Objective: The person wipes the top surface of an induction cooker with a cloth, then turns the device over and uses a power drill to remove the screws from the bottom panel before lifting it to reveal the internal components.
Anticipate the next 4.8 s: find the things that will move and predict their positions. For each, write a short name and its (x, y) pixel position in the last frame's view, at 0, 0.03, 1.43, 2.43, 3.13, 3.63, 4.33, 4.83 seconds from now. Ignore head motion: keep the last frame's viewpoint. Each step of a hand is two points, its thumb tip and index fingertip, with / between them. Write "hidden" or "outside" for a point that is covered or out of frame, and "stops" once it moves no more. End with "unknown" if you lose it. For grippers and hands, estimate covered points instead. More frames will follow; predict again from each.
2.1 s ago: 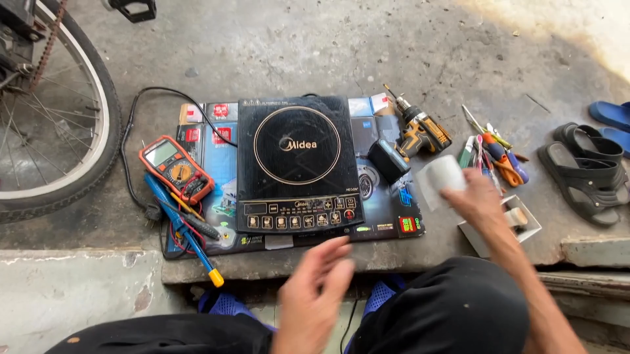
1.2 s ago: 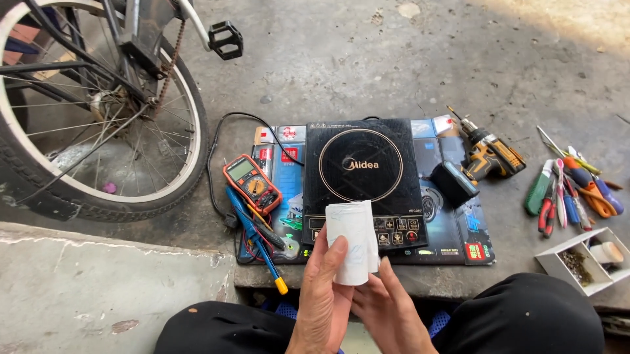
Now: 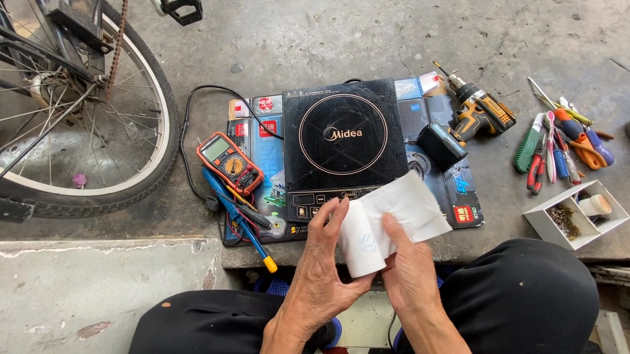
white toilet paper roll: (360, 239) (361, 240) (301, 203) (572, 219) (566, 216) stops
crumpled piece of white tissue: hidden hidden (346, 257) (598, 192) (385, 194) (305, 204) (330, 209) (341, 208)
left hand: (368, 273)/(346, 204) (366, 276)/(346, 205) (298, 208)/(286, 186) (335, 208)/(325, 189) (285, 215)/(284, 208) (288, 212)/(287, 206) (290, 214)/(290, 208) (289, 214)/(293, 211)
right hand: (385, 217)/(386, 204) (389, 216)/(389, 203) (345, 271)/(348, 230) (587, 194)/(602, 198) (380, 208)/(394, 192) (308, 221)/(312, 201) (333, 231)/(334, 212) (339, 229)/(349, 206)

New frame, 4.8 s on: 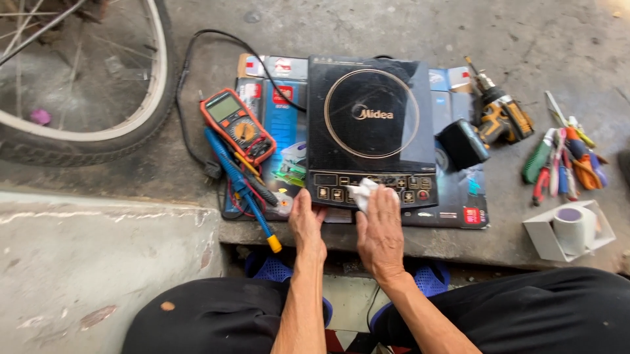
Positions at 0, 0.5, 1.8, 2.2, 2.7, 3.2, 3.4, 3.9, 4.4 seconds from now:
crumpled piece of white tissue: (363, 193) (296, 187) (353, 181) (396, 194) (333, 204) (428, 170) (396, 170) (384, 195) (397, 201)
left hand: (303, 190)/(304, 187) (279, 183)/(300, 185) (305, 189)/(304, 189) (315, 192)/(307, 188) (317, 189)/(309, 186) (316, 192)/(308, 187) (316, 191)/(307, 186) (345, 197)/(355, 184) (373, 217)/(371, 206)
right hand: (358, 214)/(371, 191) (300, 199)/(301, 172) (367, 183)/(362, 184) (408, 199)/(404, 202) (347, 215)/(335, 207) (438, 180)/(431, 176) (403, 182)/(399, 181) (387, 206)/(382, 187) (394, 202)/(392, 188)

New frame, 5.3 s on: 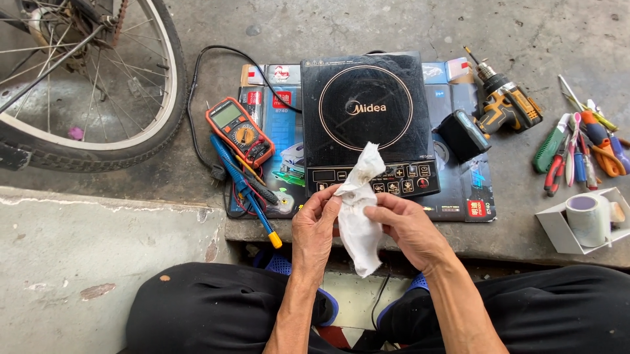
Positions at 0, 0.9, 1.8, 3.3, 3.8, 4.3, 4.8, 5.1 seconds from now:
crumpled piece of white tissue: (359, 208) (383, 231) (452, 171) (314, 166) (319, 137) (292, 108) (299, 162) (328, 174)
left hand: (341, 197)/(344, 187) (375, 219)/(374, 214) (315, 185)/(307, 187) (318, 189)/(325, 189) (320, 193)/(321, 193) (314, 204)/(317, 209) (315, 202)/(319, 208) (296, 201)/(298, 193)
right hand: (366, 212)/(359, 200) (402, 235)/(389, 220) (467, 181)/(459, 177) (327, 175)/(314, 161) (338, 151)/(317, 143) (306, 130)/(293, 112) (324, 180)/(304, 164) (333, 174)/(326, 163)

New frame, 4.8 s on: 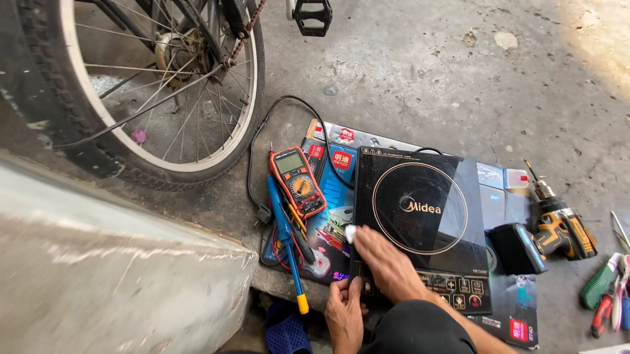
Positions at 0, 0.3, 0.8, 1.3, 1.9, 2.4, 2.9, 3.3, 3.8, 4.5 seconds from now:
crumpled piece of white tissue: (350, 233) (382, 259) (390, 287) (351, 284) (347, 245) (359, 150) (390, 206) (392, 184) (398, 209) (492, 174)
left hand: (355, 278)/(356, 284) (343, 278)/(345, 267) (393, 301)/(389, 282) (348, 289)/(341, 281) (344, 245)/(341, 241) (354, 149)/(355, 151) (398, 228)/(381, 203) (397, 200)/(383, 176) (414, 235)/(391, 204) (497, 198)/(488, 165)
right hand: (371, 259)/(356, 238) (390, 262)/(381, 245) (395, 284)/(398, 287) (422, 264)/(435, 243) (414, 256)/(426, 234) (417, 255)/(427, 231) (420, 257)/(430, 233) (456, 274)/(472, 251) stops

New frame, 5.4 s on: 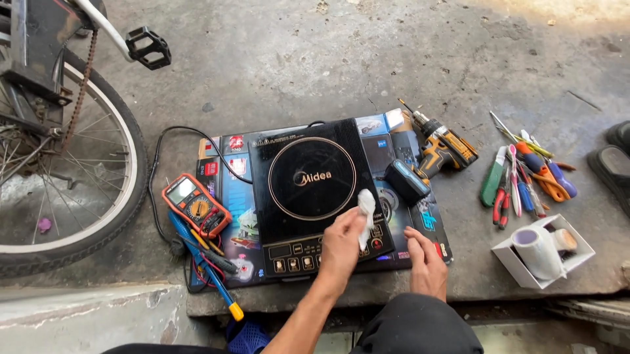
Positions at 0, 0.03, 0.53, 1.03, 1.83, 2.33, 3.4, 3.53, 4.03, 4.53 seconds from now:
crumpled piece of white tissue: (366, 215) (364, 216) (381, 240) (385, 233) (380, 223) (362, 150) (279, 134) (331, 124) (299, 132) (251, 134)
yellow and black cordless drill: (437, 153) (437, 153) (437, 153) (437, 153) (437, 153) (435, 141) (427, 134) stops
left hand: (363, 218)/(368, 205) (364, 216)/(368, 204) (385, 243)/(386, 243) (268, 226)/(253, 222) (266, 224)/(250, 215) (267, 225)/(250, 215) (269, 225)/(254, 217) stops
right hand: (411, 241)/(401, 231) (412, 240)/(399, 232) (386, 246)/(382, 226) (385, 228)/(386, 221) (383, 217)/(378, 215) (368, 145)/(363, 149) (298, 151)/(279, 135) (337, 140)/(327, 121) (306, 147)/(294, 133) (254, 158)/(246, 141)

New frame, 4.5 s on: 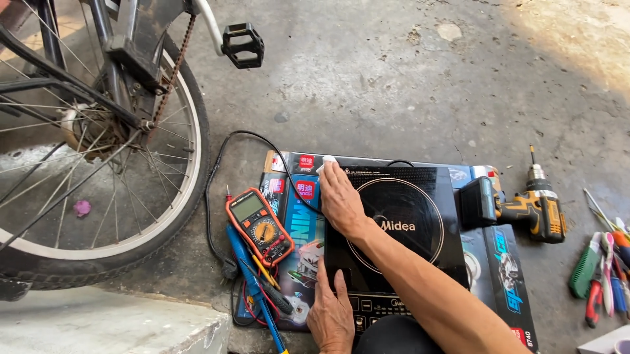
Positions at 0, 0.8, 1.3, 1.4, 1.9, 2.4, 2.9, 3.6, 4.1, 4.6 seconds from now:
crumpled piece of white tissue: (327, 163) (335, 222) (337, 212) (337, 193) (422, 186) (432, 190) (410, 204) (374, 199) (375, 226) (379, 279)
right hand: (325, 190)/(319, 169) (342, 248)/(330, 225) (352, 234)/(333, 211) (334, 214)/(331, 194) (414, 202)/(416, 184) (425, 208)/(427, 189) (405, 222)/(405, 203) (368, 214)/(367, 199) (372, 251)/(368, 227) (386, 281)/(379, 273)

